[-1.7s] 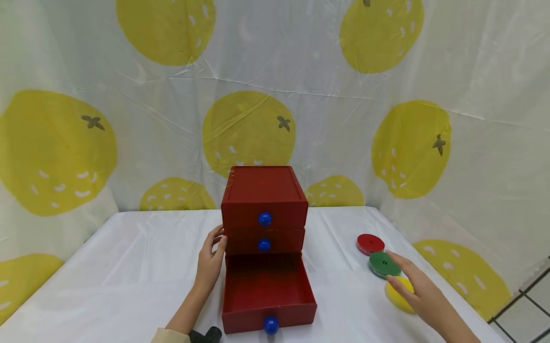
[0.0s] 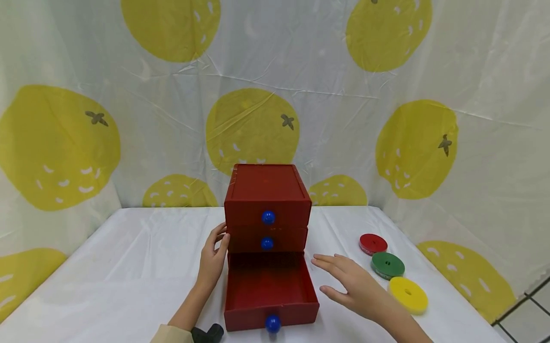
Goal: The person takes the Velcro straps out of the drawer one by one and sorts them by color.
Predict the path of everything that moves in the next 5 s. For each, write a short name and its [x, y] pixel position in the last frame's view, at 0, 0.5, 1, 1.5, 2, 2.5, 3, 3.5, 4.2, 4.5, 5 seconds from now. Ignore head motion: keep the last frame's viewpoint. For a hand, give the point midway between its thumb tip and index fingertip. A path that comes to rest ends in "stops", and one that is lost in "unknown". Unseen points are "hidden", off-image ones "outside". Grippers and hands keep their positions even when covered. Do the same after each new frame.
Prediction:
red drawer with blue knob: [271, 296] [271, 296] [271, 296] [271, 296] [271, 296] [271, 296] [271, 295] [269, 288] [267, 277] [267, 272] [267, 268]
right hand: [321, 277] [299, 287] [280, 309] [274, 326] [274, 342] outside outside [272, 334] [273, 311] [274, 304] [273, 296]

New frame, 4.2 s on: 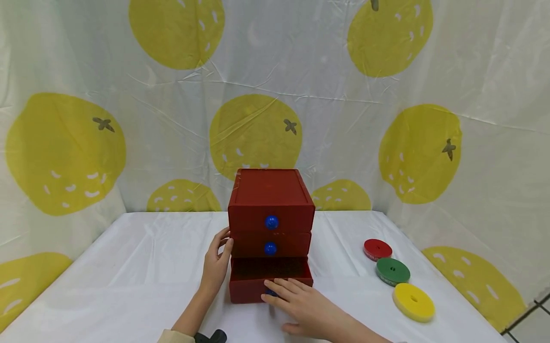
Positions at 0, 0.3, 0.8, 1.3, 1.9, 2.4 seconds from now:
red drawer with blue knob: [271, 282] [270, 277] [270, 273] [270, 269] stops
right hand: [276, 316] [277, 310] [277, 301] [276, 295] unknown

